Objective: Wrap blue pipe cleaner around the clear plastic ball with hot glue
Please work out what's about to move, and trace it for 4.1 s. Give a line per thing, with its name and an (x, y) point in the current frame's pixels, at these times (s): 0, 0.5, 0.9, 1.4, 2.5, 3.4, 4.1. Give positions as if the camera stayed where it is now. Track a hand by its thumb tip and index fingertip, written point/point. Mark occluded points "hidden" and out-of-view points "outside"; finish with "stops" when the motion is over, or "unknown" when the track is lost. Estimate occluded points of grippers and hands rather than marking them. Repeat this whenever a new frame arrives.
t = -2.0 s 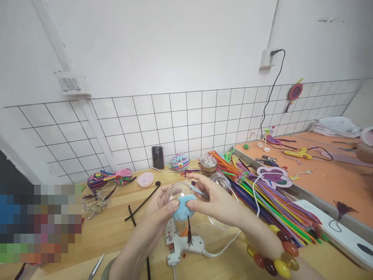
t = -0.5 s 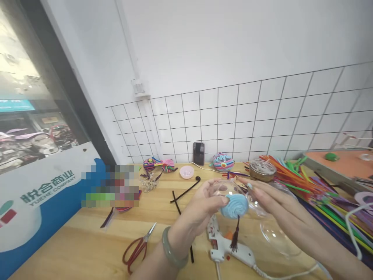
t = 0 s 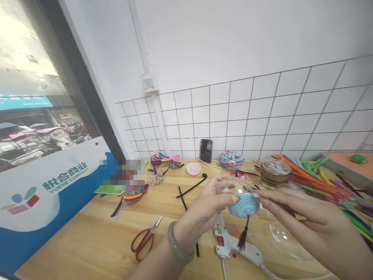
left hand: (241, 200)/(231, 179) (244, 199)/(233, 177) (247, 201)/(234, 178) (247, 204)/(234, 180) (247, 202)/(235, 182) (249, 202)/(236, 183) (249, 202)/(238, 183)

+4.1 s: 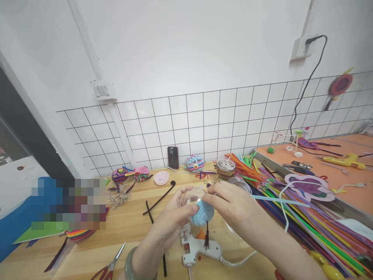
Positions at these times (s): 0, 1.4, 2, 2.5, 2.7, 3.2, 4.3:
right hand: (214, 198)/(202, 201) (217, 197)/(203, 200) (215, 198)/(203, 202) (214, 199)/(203, 203) (213, 200)/(202, 201) (209, 202)/(201, 203) (207, 203)/(198, 203)

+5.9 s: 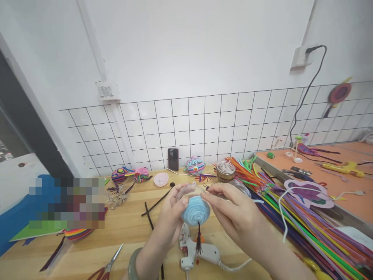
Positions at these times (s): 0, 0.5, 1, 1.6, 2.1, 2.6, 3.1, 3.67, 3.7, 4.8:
clear plastic ball with blue pipe cleaner and tassel: (194, 206) (192, 204) (189, 203) (188, 203) (190, 203) (193, 201) (190, 205) (183, 199) (181, 197) (110, 181)
left hand: (189, 195)/(189, 185) (184, 196)/(183, 182) (179, 197)/(179, 182) (177, 197)/(178, 182) (177, 197)/(177, 184) (174, 191)/(183, 185) (185, 192)/(182, 187) (177, 187)/(176, 183) (174, 186)/(175, 182) (99, 177)/(108, 172)
right hand: (215, 202)/(201, 197) (214, 203)/(203, 200) (210, 211)/(199, 200) (204, 214)/(198, 200) (191, 223)/(196, 195) (197, 214)/(197, 192) (194, 214)/(191, 195) (205, 198)/(201, 187) (205, 198)/(201, 189) unknown

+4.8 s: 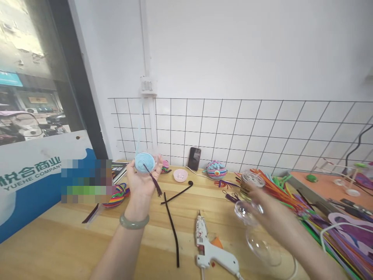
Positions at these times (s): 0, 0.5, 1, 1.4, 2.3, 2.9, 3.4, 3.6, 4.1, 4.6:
clear plastic ball with blue pipe cleaner and tassel: (145, 164) (176, 172) (181, 173) (194, 181) (195, 181) (195, 180) (193, 179) (193, 179) (174, 169) (182, 171)
white hot glue gun: (210, 250) (205, 243) (256, 192) (256, 206) (254, 205) (254, 206) (254, 206) (254, 206) (238, 208) (201, 241)
left hand: (138, 159)/(144, 156) (169, 164)/(178, 163) (174, 165)/(179, 162) (190, 173)/(189, 166) (193, 176)/(187, 165) (192, 176)/(187, 164) (189, 175)/(185, 163) (187, 173)/(184, 163) (171, 163)/(168, 158) (180, 169)/(172, 157)

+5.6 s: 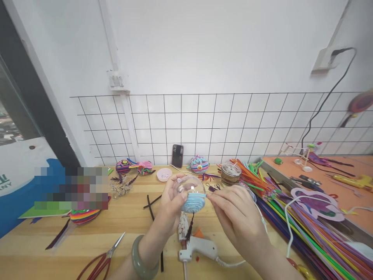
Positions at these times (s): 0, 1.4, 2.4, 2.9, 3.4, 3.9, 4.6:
left hand: (189, 191)/(184, 176) (183, 184)/(180, 176) (189, 187)/(180, 172) (186, 182)/(194, 179) (190, 187)/(185, 176) (191, 189)/(186, 181) (192, 190)/(186, 182)
right hand: (218, 203)/(206, 199) (200, 202)/(193, 187) (200, 201)/(201, 184) (200, 203)/(196, 186) (199, 204)/(193, 189) (199, 206)/(191, 190) (197, 206)/(200, 182)

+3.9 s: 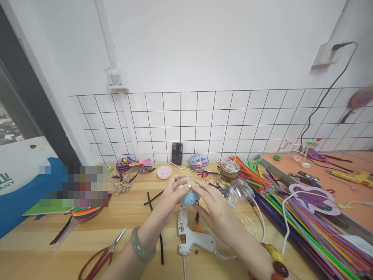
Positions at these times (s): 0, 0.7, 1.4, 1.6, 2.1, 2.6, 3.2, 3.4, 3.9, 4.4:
clear plastic ball with blue pipe cleaner and tassel: (189, 192) (189, 193) (182, 187) (178, 184) (171, 177) (165, 173) (161, 171) (166, 173) (169, 174) (170, 175)
white hot glue gun: (190, 237) (190, 237) (190, 237) (190, 237) (189, 237) (189, 231) (213, 182) (215, 185) (212, 186) (212, 186)
left hand: (190, 186)/(185, 178) (190, 186)/(185, 179) (180, 178)/(180, 174) (174, 174)/(177, 171) (166, 169)/(170, 166) (159, 167)/(161, 163) (160, 168)/(154, 161) (166, 171)/(158, 162) (168, 173)/(161, 162) (170, 174)/(162, 163)
right hand: (197, 202)/(190, 187) (196, 202)/(198, 178) (219, 187)/(219, 185) (211, 191)/(213, 197) (205, 244)/(198, 236) (204, 248)/(193, 229) (209, 194)/(206, 195) (210, 198)/(205, 199) (210, 198)/(207, 207) (209, 198)/(206, 203)

